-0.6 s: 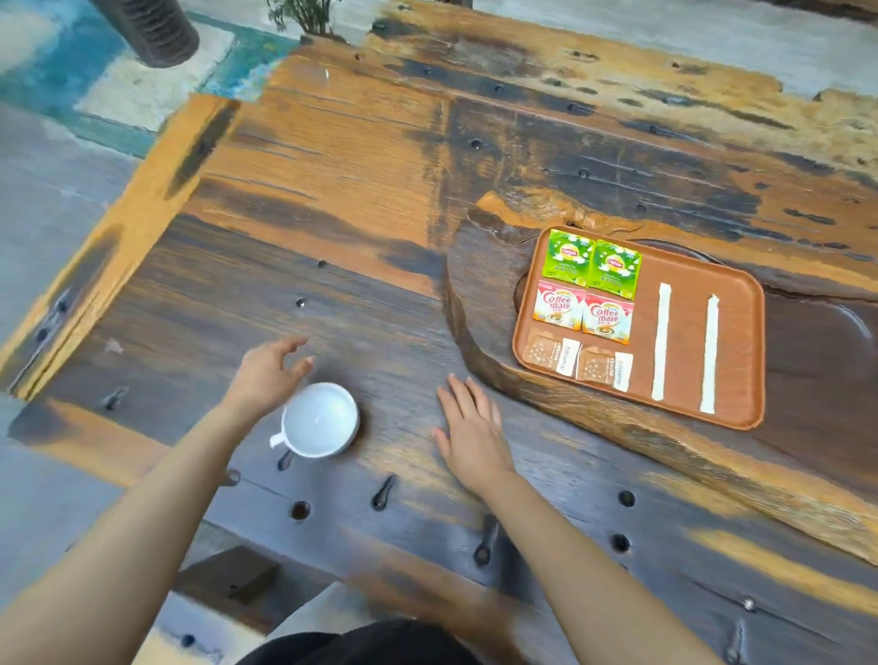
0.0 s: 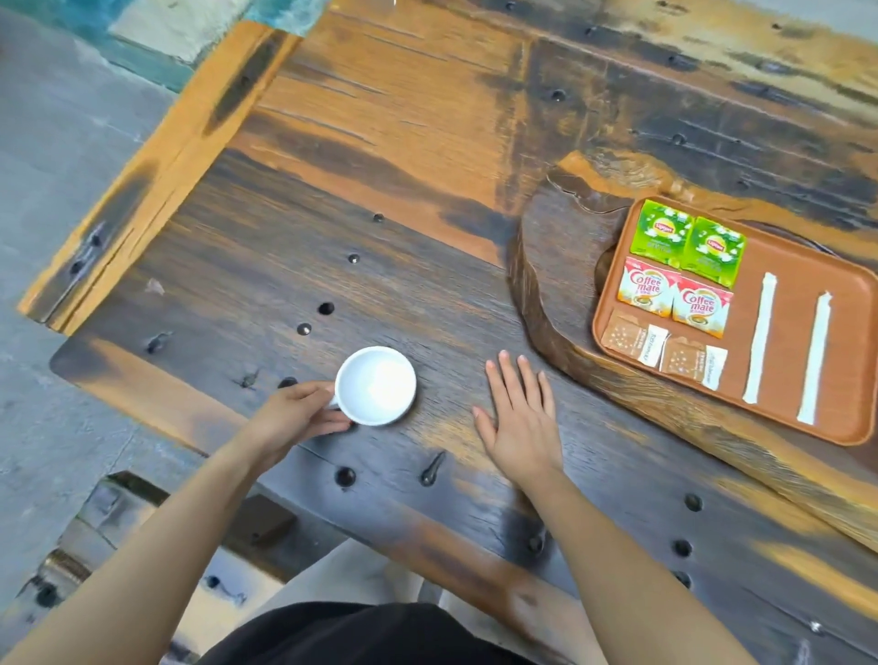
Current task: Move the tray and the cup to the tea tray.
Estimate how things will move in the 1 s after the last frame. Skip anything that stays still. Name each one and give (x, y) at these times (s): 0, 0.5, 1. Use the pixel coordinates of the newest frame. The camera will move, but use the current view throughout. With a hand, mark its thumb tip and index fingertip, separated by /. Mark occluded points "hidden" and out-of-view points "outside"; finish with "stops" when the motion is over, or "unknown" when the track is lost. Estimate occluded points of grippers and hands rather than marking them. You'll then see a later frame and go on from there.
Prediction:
white cup with handle: (375, 385) (410, 357) (545, 231)
left hand: (334, 390)/(348, 387) (366, 358)/(378, 367) (500, 223)/(503, 235)

